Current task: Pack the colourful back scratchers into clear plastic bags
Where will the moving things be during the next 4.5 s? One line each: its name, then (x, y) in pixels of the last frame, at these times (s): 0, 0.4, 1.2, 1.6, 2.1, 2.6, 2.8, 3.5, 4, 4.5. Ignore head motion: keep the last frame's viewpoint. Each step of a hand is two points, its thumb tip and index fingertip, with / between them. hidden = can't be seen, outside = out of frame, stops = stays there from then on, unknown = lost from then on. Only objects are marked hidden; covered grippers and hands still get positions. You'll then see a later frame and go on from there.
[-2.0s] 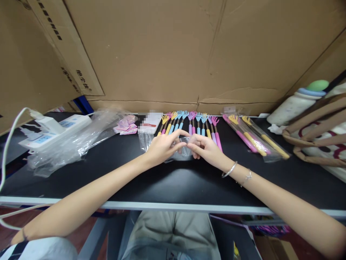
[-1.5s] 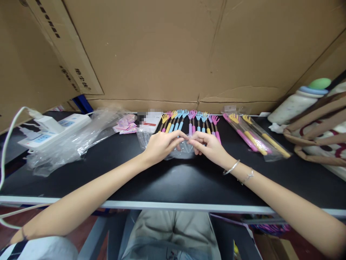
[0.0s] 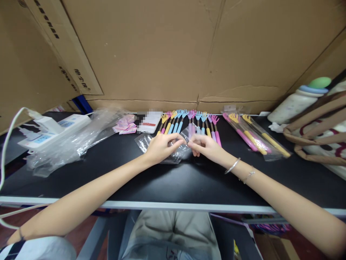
clear plastic bag: (173, 156) (174, 156) (175, 157) (177, 158) (193, 149) (219, 124) (219, 124) (213, 122) (211, 123) (210, 122)
left hand: (184, 141)/(182, 144) (183, 141)/(183, 144) (187, 147)/(186, 142) (187, 148)/(186, 143) (190, 161)/(193, 150) (189, 157)/(187, 157) (188, 152)/(187, 151) (178, 141)/(177, 144) stops
right hand: (187, 144)/(190, 148) (186, 145)/(191, 150) (191, 138)/(196, 145) (189, 141)/(194, 150) (212, 122)/(208, 137) (248, 100)/(240, 117) (251, 99)/(242, 116) (247, 102)/(238, 117) (242, 103)/(237, 118) (243, 103)/(237, 118)

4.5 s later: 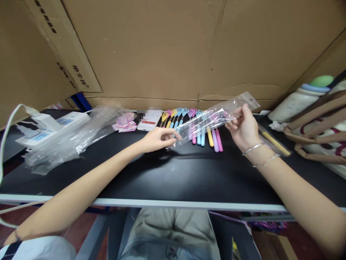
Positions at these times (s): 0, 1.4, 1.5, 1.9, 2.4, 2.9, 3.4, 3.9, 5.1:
clear plastic bag: (211, 121) (215, 117) (216, 117) (211, 122) (208, 125) (205, 124) (207, 161) (219, 171) (180, 139)
left hand: (178, 141)/(180, 142) (178, 141)/(190, 139) (178, 141)/(188, 138) (178, 137)/(185, 132) (181, 141)/(190, 132) (182, 140)/(191, 136) (185, 147)/(199, 140) (186, 147)/(195, 139) (169, 132)/(171, 136)
right hand: (244, 101)/(238, 116) (214, 112)/(205, 118) (215, 112)/(206, 116) (218, 111)/(208, 116) (215, 111)/(203, 119) (204, 120)/(193, 124) (199, 127)/(188, 138) unknown

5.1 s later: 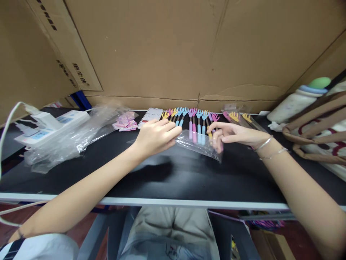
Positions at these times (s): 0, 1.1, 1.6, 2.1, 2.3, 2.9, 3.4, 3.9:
clear plastic bag: (181, 139) (162, 141) (161, 141) stops
pink back scratcher: (217, 131) (217, 131) (217, 131) (217, 131) (217, 131) (217, 131) (218, 133) (225, 133)
left hand: (170, 131)/(172, 135) (184, 148)/(185, 134) (183, 148)/(188, 134) (183, 145)/(189, 136) stops
right hand: (221, 141)/(208, 134) (198, 134)/(194, 128) (196, 138)/(190, 127) (194, 140)/(187, 128) (194, 141)/(187, 127) (208, 121)/(203, 119) (217, 130)/(218, 128) (221, 130)/(223, 125)

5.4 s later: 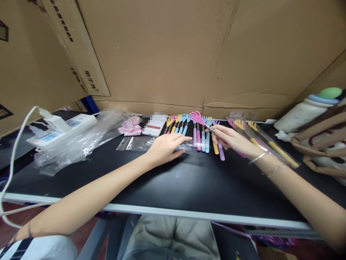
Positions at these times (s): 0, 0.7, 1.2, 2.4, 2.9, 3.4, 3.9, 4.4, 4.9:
pink back scratcher: (217, 134) (221, 141) (221, 147) (212, 152) (211, 154) (211, 151) (207, 154) (205, 154) (196, 149)
left hand: (185, 149)/(190, 139) (183, 146)/(188, 136) (182, 148)/(187, 135) (188, 154)/(194, 142) (188, 154)/(195, 147) (187, 155)/(193, 145) (184, 150)/(191, 147) (186, 153)/(192, 147) (182, 148)/(189, 143)
right hand: (212, 131)/(209, 135) (217, 139)/(217, 144) (214, 150)/(213, 150) (202, 154)/(202, 153) (202, 156)/(201, 152) (205, 154)/(205, 151) (204, 156)/(203, 151) (204, 154)/(202, 153) (208, 154)/(215, 152)

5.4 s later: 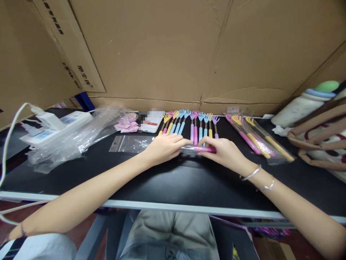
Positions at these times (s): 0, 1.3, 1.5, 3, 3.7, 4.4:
clear plastic bag: (159, 146) (159, 149) (161, 148) (166, 148) stops
pink back scratcher: (187, 148) (175, 150) (176, 149) (173, 146) (170, 149) (169, 149)
right hand: (199, 153)/(201, 149) (196, 155)/(194, 152) (197, 154)/(193, 151) (209, 134)/(202, 139) (202, 145)/(201, 144) (200, 149)/(200, 146)

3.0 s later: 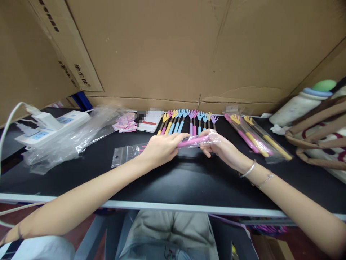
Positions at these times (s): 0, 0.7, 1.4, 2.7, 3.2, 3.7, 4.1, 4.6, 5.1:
pink back scratcher: (172, 146) (169, 148) (168, 148) (165, 150) (165, 150) (165, 151) (165, 149) (165, 146) (166, 144)
left hand: (174, 145)/(187, 136) (175, 147)/(185, 139) (177, 148)/(185, 140) (186, 148)/(188, 141) (186, 151)/(189, 142) (185, 155)/(190, 144) (186, 155)/(189, 147) (187, 150)/(187, 145) (189, 145)/(189, 140)
right hand: (208, 133)/(201, 138) (201, 144)/(200, 144) (199, 148)/(199, 145) (198, 148)/(193, 143) (197, 150)/(195, 143) (197, 154)/(196, 147) (196, 154)/(195, 149) (200, 147)/(195, 146) (195, 156)/(191, 144)

